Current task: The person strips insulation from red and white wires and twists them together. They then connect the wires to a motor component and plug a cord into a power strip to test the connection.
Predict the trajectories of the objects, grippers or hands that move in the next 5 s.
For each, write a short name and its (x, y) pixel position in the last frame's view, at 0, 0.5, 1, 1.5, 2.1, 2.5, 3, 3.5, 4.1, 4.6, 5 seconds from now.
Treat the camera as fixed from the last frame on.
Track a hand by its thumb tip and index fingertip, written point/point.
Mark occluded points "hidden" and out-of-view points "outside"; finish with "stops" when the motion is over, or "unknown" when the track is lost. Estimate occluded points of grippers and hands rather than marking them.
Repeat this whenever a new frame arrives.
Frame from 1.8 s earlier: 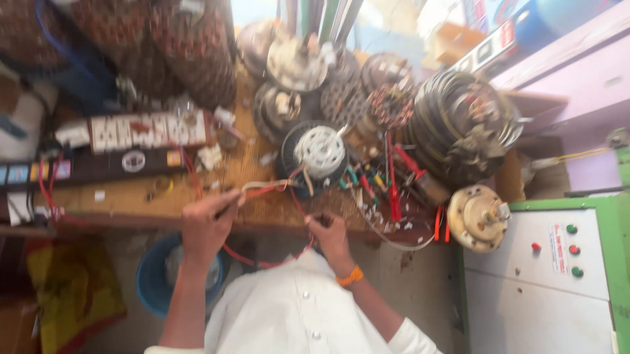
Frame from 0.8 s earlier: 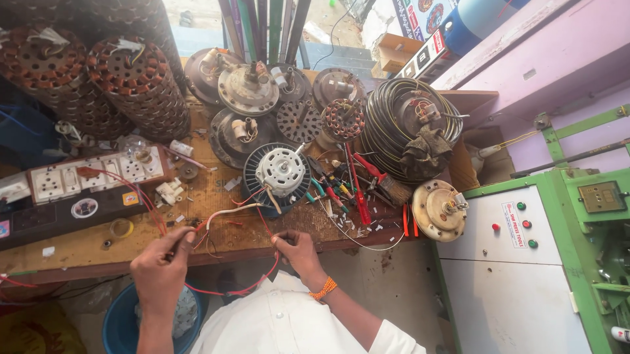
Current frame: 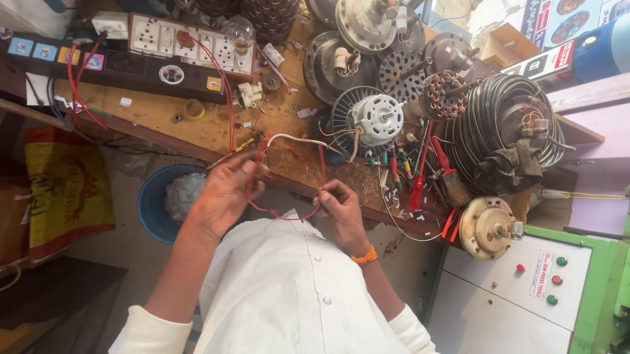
red test lead wires: (285, 216) (330, 187) (419, 252) (366, 265) hidden hidden hidden hidden hidden hidden hidden
white sleeved motor cable: (293, 139) (293, 139) (293, 139) (293, 139) (345, 149) (354, 166) (346, 174) (349, 187) stops
left hand: (249, 166)/(259, 159) (318, 189)/(321, 182) (215, 87)/(203, 66) (208, 67)/(204, 61) (350, 152)/(357, 132) (347, 169)/(341, 165) (331, 154)/(328, 169) (257, 221)/(266, 232) (278, 237)/(277, 239) (305, 261)/(301, 255) (299, 264)/(296, 259)
right hand: (323, 194)/(322, 193) (321, 197)/(326, 197) (451, 250)/(450, 248) (381, 254)/(380, 255) (364, 209)/(362, 204) (443, 208)/(438, 202) (460, 193)/(448, 191) (388, 224)/(383, 222) (385, 259)/(382, 256) (388, 306)/(386, 302) (399, 323)/(396, 317)

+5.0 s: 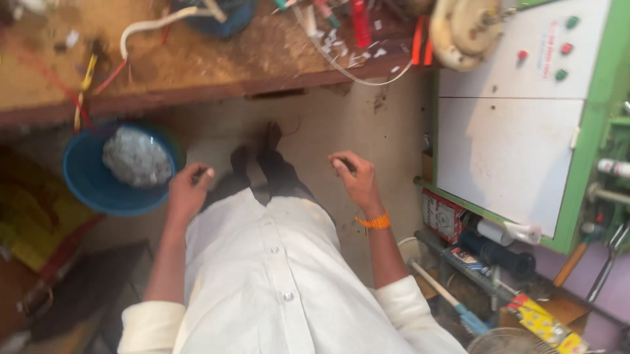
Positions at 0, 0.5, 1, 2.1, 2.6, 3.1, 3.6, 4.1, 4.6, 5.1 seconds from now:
red test lead wires: hidden hidden hidden (117, 225) (79, 231) (233, 275) (383, 218) (366, 178) (381, 141) (450, 139)
left hand: (215, 171)/(212, 169) (232, 163)/(232, 142) (214, 151)/(211, 146) (95, 248)/(86, 244) (70, 218)/(69, 216) (220, 272)/(224, 270) (391, 224)/(393, 217) (378, 164)/(380, 161) (378, 120)/(382, 122) (357, 24)/(350, 6)
right hand: (336, 161)/(332, 159) (374, 246)/(371, 248) (352, 254)/(353, 256) (240, 302)/(244, 295) (239, 308)/(244, 301) (262, 291)/(255, 282) (393, 229)/(380, 224) (389, 189)/(373, 187) (398, 139)/(396, 139) (470, 125)/(471, 122)

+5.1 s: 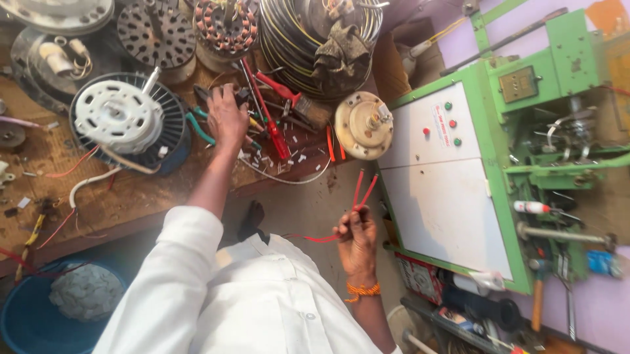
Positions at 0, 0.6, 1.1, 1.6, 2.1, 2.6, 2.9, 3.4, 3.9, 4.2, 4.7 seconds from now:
red test lead wires: (345, 224) (376, 167) (352, 189) (319, 221) (313, 232) (269, 228) (262, 252) (252, 229) (249, 245) stops
small black capacitor: (239, 95) (191, 174) (189, 165) (181, 171) stops
left hand: (245, 107)/(235, 91) (193, 183)/(200, 166) (182, 184)/(194, 168) outside unknown
right hand: (353, 216)/(355, 212) (390, 154)/(389, 155) (359, 178)/(361, 177) (325, 211)/(324, 210) (304, 228)/(309, 225) (268, 245)/(275, 241) (304, 198)/(303, 200) (265, 176)/(259, 170) (245, 180)/(244, 176) stops

